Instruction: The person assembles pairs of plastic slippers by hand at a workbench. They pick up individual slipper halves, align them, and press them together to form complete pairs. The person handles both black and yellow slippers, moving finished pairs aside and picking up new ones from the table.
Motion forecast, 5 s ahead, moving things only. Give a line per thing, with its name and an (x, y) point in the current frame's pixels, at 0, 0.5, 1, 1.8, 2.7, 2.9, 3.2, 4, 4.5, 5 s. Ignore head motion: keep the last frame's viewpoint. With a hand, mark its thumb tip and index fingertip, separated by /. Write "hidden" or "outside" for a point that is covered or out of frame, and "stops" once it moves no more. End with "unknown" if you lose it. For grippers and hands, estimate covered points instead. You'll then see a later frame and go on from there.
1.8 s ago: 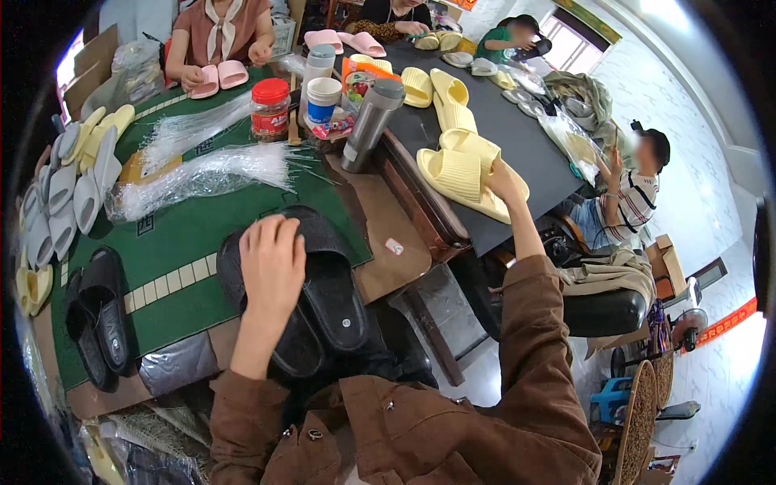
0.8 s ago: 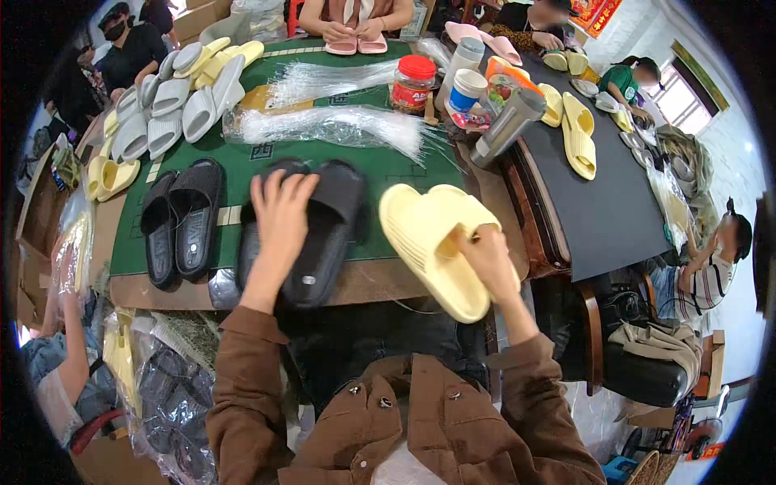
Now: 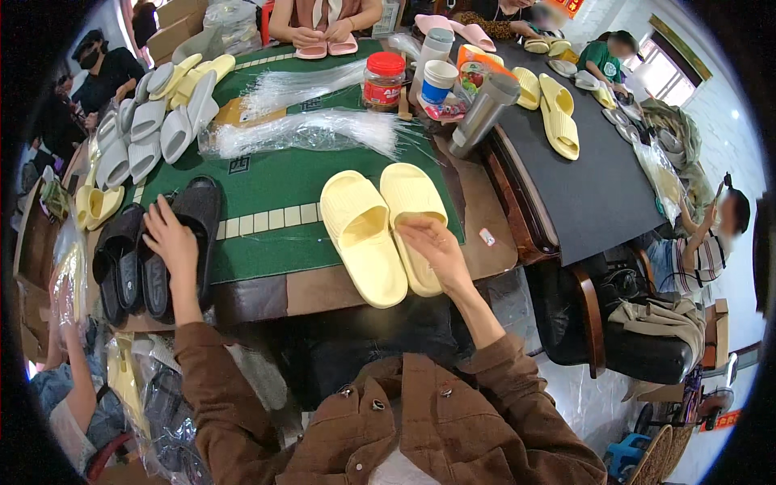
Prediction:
thin clear plastic tie: hidden hidden (512, 220) (448, 291) hidden hidden hidden hidden hidden (364, 161)
left hand: (175, 224)/(160, 196) (371, 217)/(367, 194) (393, 248)/(387, 216) (377, 299)/(378, 294) (397, 250)/(358, 207) (382, 237)/(363, 211) (378, 233)/(363, 213) (387, 225)/(365, 213) (393, 226)/(368, 223) (370, 242)/(355, 230)
right hand: (410, 237)/(407, 221) (401, 245)/(398, 231) (512, 220)/(497, 192) (509, 230)/(509, 214) (390, 231)/(396, 232) (385, 234)/(388, 233) (385, 231)/(387, 232) (364, 176)/(368, 173) (344, 164)/(343, 166) (374, 156)/(371, 158)

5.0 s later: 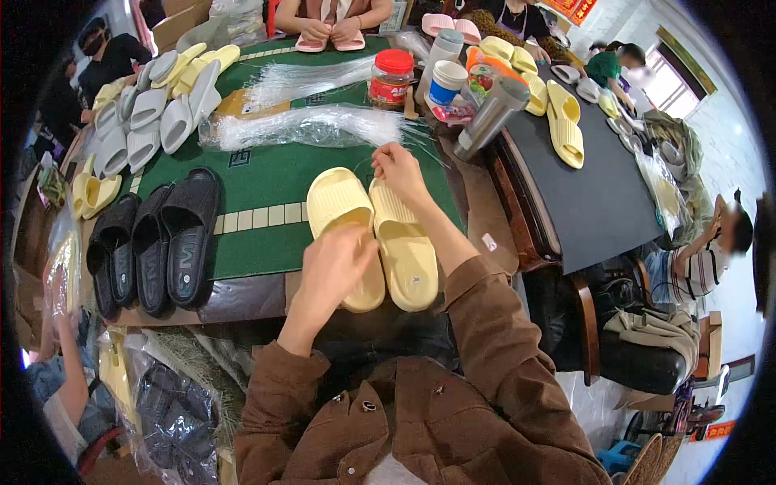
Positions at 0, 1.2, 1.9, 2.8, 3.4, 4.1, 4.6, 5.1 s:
yellow slipper: (566, 138) (566, 138) (566, 138) (566, 138) (567, 138) (547, 173) (545, 176) (539, 189)
yellow slipper: (563, 107) (563, 107) (563, 107) (563, 107) (563, 107) (579, 160) (574, 159) (588, 182)
left hand: (372, 243)/(357, 230) (356, 161)/(354, 163) (358, 165)/(356, 160) (364, 173)/(360, 171) (371, 177)/(370, 174) (405, 249)/(410, 219) (416, 288)/(412, 249) (393, 271)/(385, 238)
right hand: (378, 155)/(375, 157) (367, 167)/(364, 166) (365, 166)/(362, 167) (530, 141)/(527, 143) (577, 170)/(576, 166) (521, 199)/(530, 193) (579, 165)/(583, 163) (551, 182)/(563, 193)

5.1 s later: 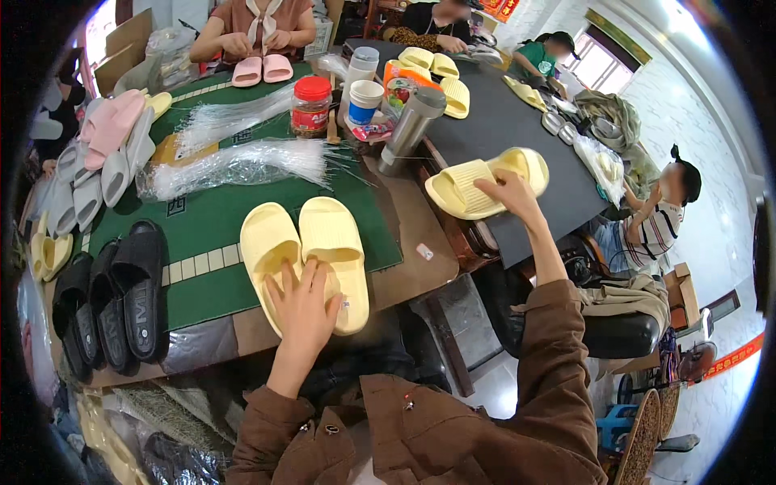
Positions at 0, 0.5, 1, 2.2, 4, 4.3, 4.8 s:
pair of yellow slippers: (304, 264) (234, 266) (202, 270) (136, 280) stops
yellow slipper: (464, 190) (473, 203) (346, 291) (286, 263) (227, 273) (214, 276) (288, 272)
yellow slipper: (514, 173) (518, 201) (387, 263) (351, 240) (333, 261) (333, 261) (343, 258)
left hand: (333, 297)/(319, 267) (246, 288)/(249, 260) (216, 284)/(212, 256) (276, 263)/(262, 238) (206, 254)/(214, 226) (193, 265)/(200, 228) (283, 260)/(281, 234)
right hand: (477, 180)/(492, 189) (495, 199)/(490, 197) (383, 275)/(379, 277) (367, 238)/(394, 199) (375, 230)/(359, 222) (368, 228)/(354, 214) (370, 240)/(362, 222)

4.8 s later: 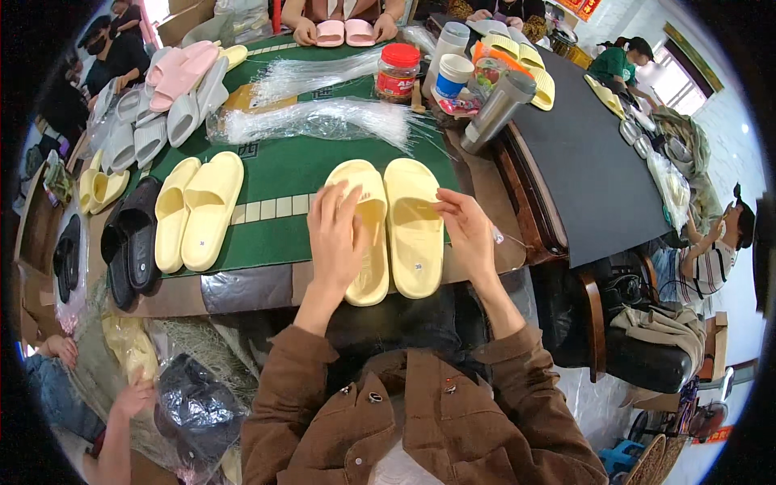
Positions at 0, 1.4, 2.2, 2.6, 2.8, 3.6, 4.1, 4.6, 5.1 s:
thin clear plastic tie: (512, 247) (396, 345) hidden hidden hidden (407, 323) hidden hidden hidden
left hand: (355, 217)/(358, 190) (355, 248)/(360, 245) (380, 211)/(365, 193) (383, 238)/(372, 207) (368, 237)/(371, 216) (385, 241)/(389, 239) (371, 251)/(380, 232) (365, 255)/(359, 232) (389, 229)/(370, 208)
right hand: (445, 212)/(441, 193) (456, 269)/(447, 257) (404, 225)/(398, 209) (407, 223)/(402, 211) (410, 224)/(402, 214) (408, 238)/(404, 227) (411, 234)/(411, 226) (418, 237)/(411, 222) (409, 234)/(407, 225)

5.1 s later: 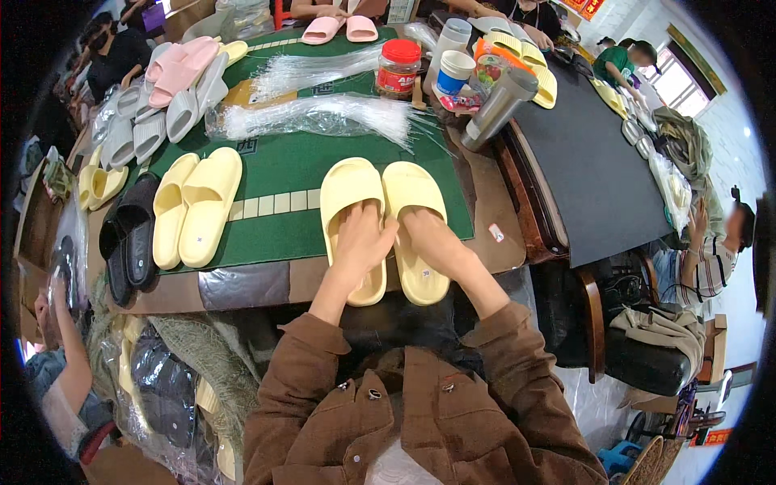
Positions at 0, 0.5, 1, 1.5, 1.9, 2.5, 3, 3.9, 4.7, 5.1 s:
thin clear plastic tie: hidden hidden hidden (389, 157) (385, 160) (388, 147) (384, 146) (375, 153) stops
left hand: (390, 225)/(372, 205) (411, 244)/(378, 201) (402, 229)/(378, 203) (399, 220)/(380, 202) (399, 220)/(382, 206) (397, 219)/(385, 209) (383, 154)/(380, 151) (369, 154)/(373, 161) (369, 156)/(373, 163) (370, 161)/(371, 168)
right hand: (410, 231)/(408, 222) (408, 237)/(409, 219) (408, 223)/(405, 214) (417, 156)/(415, 153) (382, 153)/(383, 155) (394, 145)/(393, 147) (392, 144)/(389, 145) (382, 157)/(379, 153) stops

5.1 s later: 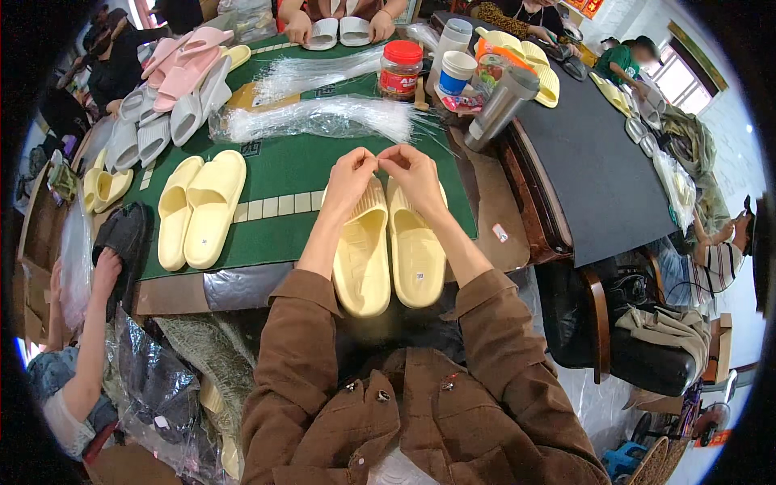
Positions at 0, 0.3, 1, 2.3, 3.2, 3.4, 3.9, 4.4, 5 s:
yellow slipper: (359, 244) (359, 244) (359, 244) (358, 236) (270, 231) (249, 229) (196, 227) (174, 231) (171, 230)
yellow slipper: (416, 239) (416, 239) (416, 239) (418, 233) (324, 215) (302, 216) (237, 207) (209, 206) (208, 212)
left hand: (372, 163)/(374, 169) (372, 164)/(373, 171) (375, 162)/(371, 167) (409, 248)/(397, 216) (315, 226)/(305, 200) (285, 223)/(286, 200) (220, 214)/(220, 196) (194, 217)/(194, 197) (191, 233)/(189, 212)
right hand: (383, 162)/(383, 158) (383, 166)/(381, 162) (385, 163)/(382, 157) (430, 157)/(427, 145) (453, 206)/(447, 200) (451, 207)/(445, 202) (450, 207)/(444, 204) (548, 135)/(543, 129) (553, 101)/(555, 80)

